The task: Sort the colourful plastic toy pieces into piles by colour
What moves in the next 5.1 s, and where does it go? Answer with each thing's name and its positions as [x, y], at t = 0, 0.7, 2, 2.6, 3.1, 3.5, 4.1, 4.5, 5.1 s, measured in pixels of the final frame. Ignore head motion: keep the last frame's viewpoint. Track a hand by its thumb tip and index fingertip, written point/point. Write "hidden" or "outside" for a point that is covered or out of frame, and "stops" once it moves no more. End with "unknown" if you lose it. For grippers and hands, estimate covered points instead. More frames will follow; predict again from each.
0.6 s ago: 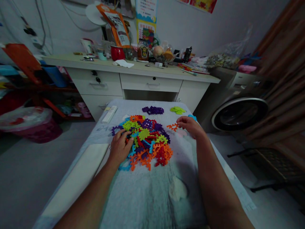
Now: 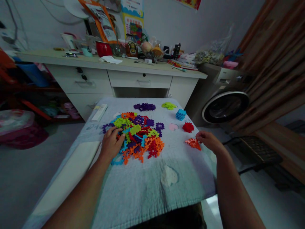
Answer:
purple plastic gear: [160, 127] [159, 127] [148, 107] [150, 106] [150, 106] hidden hidden hidden hidden
purple plastic gear: [150, 122] [150, 122] [150, 122] [150, 123] [153, 113] [154, 107] [150, 107] stops
right hand: [197, 138]/[197, 139] [164, 131]/[161, 124] [150, 110]/[150, 107] [154, 124]/[153, 122] [156, 113]/[158, 114] [155, 108]/[158, 109] [153, 112]/[153, 110] [147, 117]/[145, 116] [154, 115]/[152, 115]

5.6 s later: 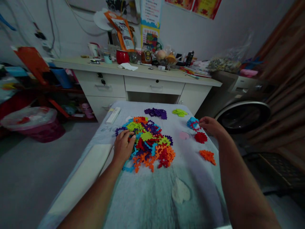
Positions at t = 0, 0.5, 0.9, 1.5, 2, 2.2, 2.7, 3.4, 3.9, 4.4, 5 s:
red ring gear: [196, 126] [202, 136] [202, 136] [202, 136] [202, 136] [202, 136] hidden hidden hidden hidden hidden
red plastic gear: hidden hidden hidden [157, 136] [160, 132] [173, 129] [190, 139] [189, 140] [202, 134] [202, 136] [203, 136]
right hand: [197, 125]/[199, 123] [207, 134]/[208, 134] [179, 131]/[177, 129] [158, 138]/[156, 134] [164, 129]/[164, 128] [175, 127]/[177, 126] [193, 136]/[190, 133] [191, 143]/[187, 136] [200, 137]/[199, 133] [201, 135]/[201, 131] [163, 145]/[163, 138]

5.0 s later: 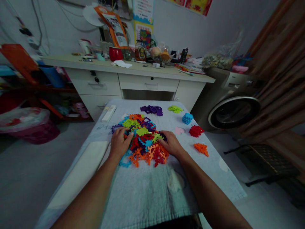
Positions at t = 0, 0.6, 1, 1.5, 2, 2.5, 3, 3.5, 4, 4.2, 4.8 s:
lime green gear: [158, 137] [162, 135] [166, 138] [171, 138] [172, 118] [172, 107] [173, 108] [173, 108] [173, 108] [173, 108] hidden
lime green plastic piece: hidden hidden hidden [166, 136] [166, 136] [166, 136] [166, 136] [166, 136] [165, 134] [165, 130] [171, 109]
right hand: [159, 140]/[158, 134] [166, 134]/[166, 130] [165, 139]/[165, 132] [171, 136]/[171, 137] [173, 118]/[176, 118] [171, 107]/[175, 108] [173, 112]/[176, 110] [169, 133]/[168, 131] [168, 137]/[168, 134] [166, 132]/[166, 133] [173, 109]/[172, 111]

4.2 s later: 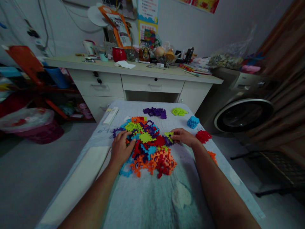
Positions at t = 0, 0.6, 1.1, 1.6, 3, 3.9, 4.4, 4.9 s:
lime green plastic piece: [169, 135] [176, 112] [177, 111] stops
purple plastic gear: [167, 141] [167, 141] [167, 141] [167, 141] [161, 114] stops
blue ring gear: hidden hidden [155, 131] [155, 131] [155, 131] [157, 129] [163, 124] [194, 116]
right hand: [170, 138]/[170, 138] [178, 112]/[177, 114] [176, 114]/[177, 113] [171, 123]/[171, 122] [163, 112]/[165, 111] [157, 134]/[155, 125] [167, 125]/[165, 118] [196, 118]/[199, 116]

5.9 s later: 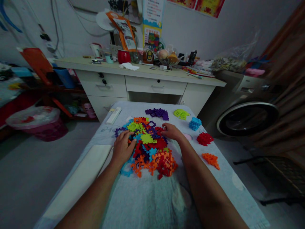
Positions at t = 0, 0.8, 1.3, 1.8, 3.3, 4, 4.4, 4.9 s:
red plastic gear: [159, 130] [186, 126] [206, 137] [207, 138] [207, 138] [207, 138] hidden hidden
red square plastic piece: hidden [161, 129] [161, 129] [161, 129] [204, 133] [206, 137] stops
red plastic gear: [161, 144] [161, 144] [161, 144] [161, 144] [161, 144] [161, 144] [162, 142] [169, 141]
right hand: [162, 133]/[161, 128] [191, 126]/[189, 124] [212, 136]/[213, 136] [179, 133]/[177, 131] [203, 136]/[208, 133] [182, 138]/[181, 134] [165, 147]/[162, 139] [172, 144]/[172, 139]

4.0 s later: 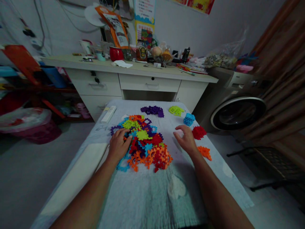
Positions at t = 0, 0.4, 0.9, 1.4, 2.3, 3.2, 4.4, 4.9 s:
red plastic gear: [157, 139] [158, 138] [164, 136] [163, 138] [200, 128] stops
right hand: [176, 133]/[176, 129] [160, 142]/[158, 135] [167, 139]/[167, 134] [169, 143]/[167, 139] [204, 132]/[204, 130] [159, 169]/[158, 136] [151, 140]/[150, 134] [153, 124]/[149, 119]

